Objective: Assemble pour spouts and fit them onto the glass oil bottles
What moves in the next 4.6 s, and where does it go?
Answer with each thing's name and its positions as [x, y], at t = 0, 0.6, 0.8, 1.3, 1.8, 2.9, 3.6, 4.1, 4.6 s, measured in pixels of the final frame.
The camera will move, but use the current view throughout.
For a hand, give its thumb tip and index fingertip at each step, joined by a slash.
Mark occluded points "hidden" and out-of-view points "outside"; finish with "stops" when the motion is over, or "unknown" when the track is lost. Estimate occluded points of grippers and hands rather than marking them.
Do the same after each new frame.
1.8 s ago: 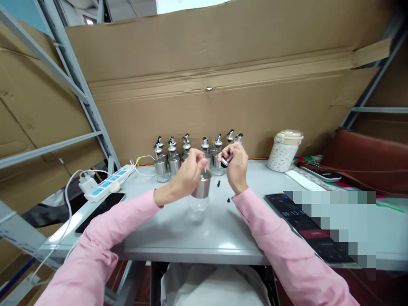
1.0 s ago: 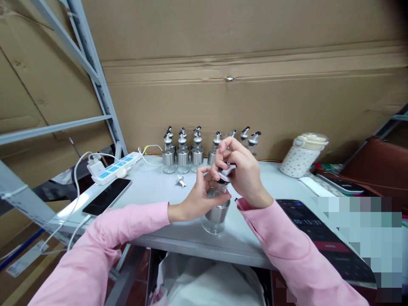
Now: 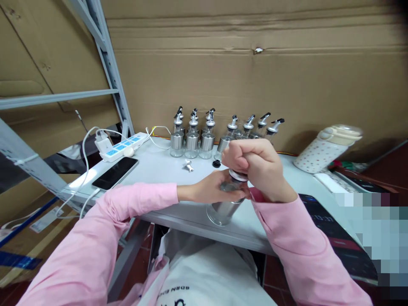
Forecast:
glass oil bottle with steel sleeve: [225, 204] [230, 195] [232, 194] [235, 151] [228, 142] stops
assembled silver and black pour spout: [238, 174] [246, 161] [249, 164] [264, 119] [238, 119] [234, 122] stops
silver pour spout body: [189, 167] [189, 167] [189, 167] [189, 167] [189, 167] [202, 167] [210, 172] [216, 178] [219, 182]
left hand: [245, 195]/[245, 197] [233, 219]/[232, 201] [235, 216]/[234, 199] [225, 171]/[221, 154] [218, 177]/[220, 166] [200, 170]/[202, 168] [216, 177]/[216, 164] [216, 191]/[206, 184] [217, 196]/[210, 186]
right hand: [235, 161]/[249, 166] [236, 155]/[242, 146] [227, 177]/[244, 148] [240, 134]/[252, 126] [227, 133]/[236, 121] [225, 157]/[225, 158] [212, 170]/[212, 174] [218, 171]/[219, 174] [242, 184]/[237, 180]

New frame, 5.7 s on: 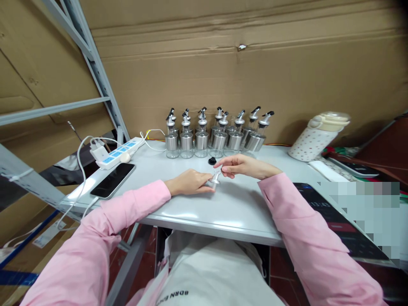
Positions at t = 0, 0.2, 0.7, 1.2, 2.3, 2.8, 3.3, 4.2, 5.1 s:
silver pour spout body: [215, 179] [215, 179] [215, 179] [215, 179] [214, 178] [216, 184] [215, 180] [213, 164] [213, 160]
small black spout cap: [221, 169] [220, 169] [217, 170] hidden hidden hidden hidden [209, 160] [208, 160]
left hand: [213, 192]/[207, 183] [214, 192]/[208, 184] [213, 192]/[207, 183] [214, 192]/[207, 183] [213, 190]/[207, 183] [212, 192]/[212, 183] [213, 191]/[210, 179] [210, 176]/[208, 166] [205, 176]/[206, 164]
right hand: [221, 171]/[215, 170] [222, 173]/[217, 173] [221, 174]/[214, 172] [220, 175]/[216, 172] [219, 175]/[216, 170] [224, 188]/[216, 182] [220, 179]/[213, 177] [211, 162]/[212, 163] [215, 156]/[216, 157]

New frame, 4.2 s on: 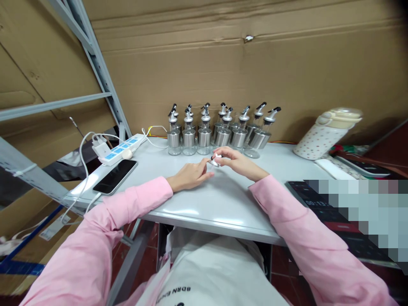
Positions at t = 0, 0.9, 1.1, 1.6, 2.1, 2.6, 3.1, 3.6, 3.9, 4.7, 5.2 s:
left hand: [213, 174]/[210, 163] [208, 174]/[209, 161] [206, 173]/[207, 160] [210, 171]/[209, 163] [208, 169]/[213, 162] [213, 170]/[209, 168] [211, 165]/[205, 163] [211, 164]/[210, 156] [211, 165]/[210, 157] stops
right hand: [214, 159]/[215, 160] [218, 153]/[218, 154] [215, 154]/[216, 156] [214, 155]/[217, 158] [216, 151]/[218, 154] [217, 149]/[220, 154] [215, 154]/[217, 153] [215, 157]/[214, 155] stops

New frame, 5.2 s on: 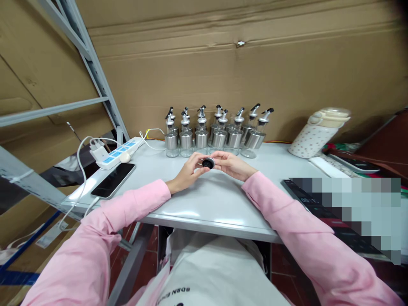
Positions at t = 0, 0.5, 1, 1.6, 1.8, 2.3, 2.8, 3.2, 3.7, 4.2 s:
left hand: [209, 168]/[210, 159] [210, 168]/[209, 162] [206, 162]/[202, 159] [204, 162]/[205, 156] [205, 163]/[205, 158] [207, 167]/[207, 160] [207, 167]/[207, 163] [207, 169]/[206, 163] [207, 171]/[203, 166] [205, 175]/[203, 168]
right hand: [212, 161]/[211, 159] [212, 162]/[211, 160] [205, 161]/[203, 161] [204, 166]/[202, 160] [204, 167]/[203, 161] [205, 169]/[208, 162] [207, 170]/[209, 163] [207, 171]/[208, 164] [206, 172]/[207, 167] [207, 176]/[208, 169]

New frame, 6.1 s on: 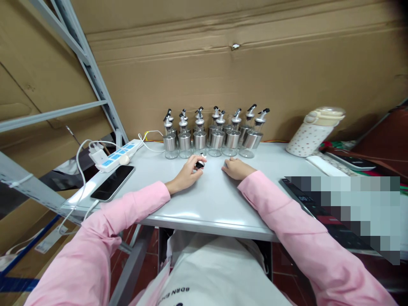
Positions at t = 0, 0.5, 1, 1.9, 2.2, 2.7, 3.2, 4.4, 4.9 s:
silver pour spout body: [201, 160] [202, 164] [201, 165] [203, 167] [203, 169] stops
round black spout stopper: [199, 165] [197, 166] [196, 167] [198, 169] [198, 170] [198, 172] stops
small black spout lever: hidden [229, 165] [214, 167] [209, 166] [209, 166] [210, 168] stops
left hand: [200, 171]/[206, 164] [198, 171]/[203, 162] [204, 168]/[204, 161] [205, 173]/[206, 163] [208, 175]/[206, 165] [211, 178]/[207, 166] [211, 179]/[207, 167] [211, 179]/[208, 167] [210, 177]/[205, 173]

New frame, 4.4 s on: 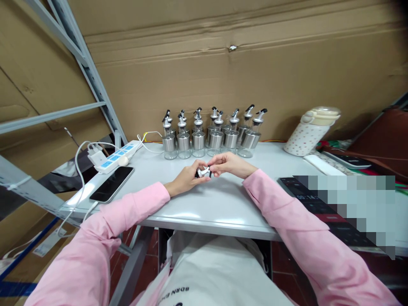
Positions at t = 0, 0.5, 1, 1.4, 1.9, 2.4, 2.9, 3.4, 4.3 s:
silver pour spout body: [204, 172] [204, 171] [202, 173] [201, 174] [203, 174] [202, 171] [227, 102] hidden hidden
round black spout stopper: [198, 173] [198, 174] [196, 175] [196, 177] [203, 158] [212, 135] [223, 105] hidden hidden
small black spout lever: [210, 173] [209, 171] [207, 172] [206, 170] [209, 173] [207, 170] [236, 97] hidden hidden
left hand: [210, 179]/[206, 167] [209, 177]/[204, 173] [208, 178]/[202, 174] [205, 176]/[201, 175] [208, 181]/[205, 173] [206, 177]/[205, 167] [205, 170]/[204, 160] [206, 172]/[208, 164] [207, 175]/[209, 166]
right hand: [210, 170]/[209, 167] [208, 171]/[207, 168] [208, 173]/[207, 168] [207, 175]/[207, 168] [209, 177]/[209, 169] [207, 172]/[207, 166] [242, 84]/[242, 95] [236, 107]/[231, 108] [239, 77]/[240, 75]

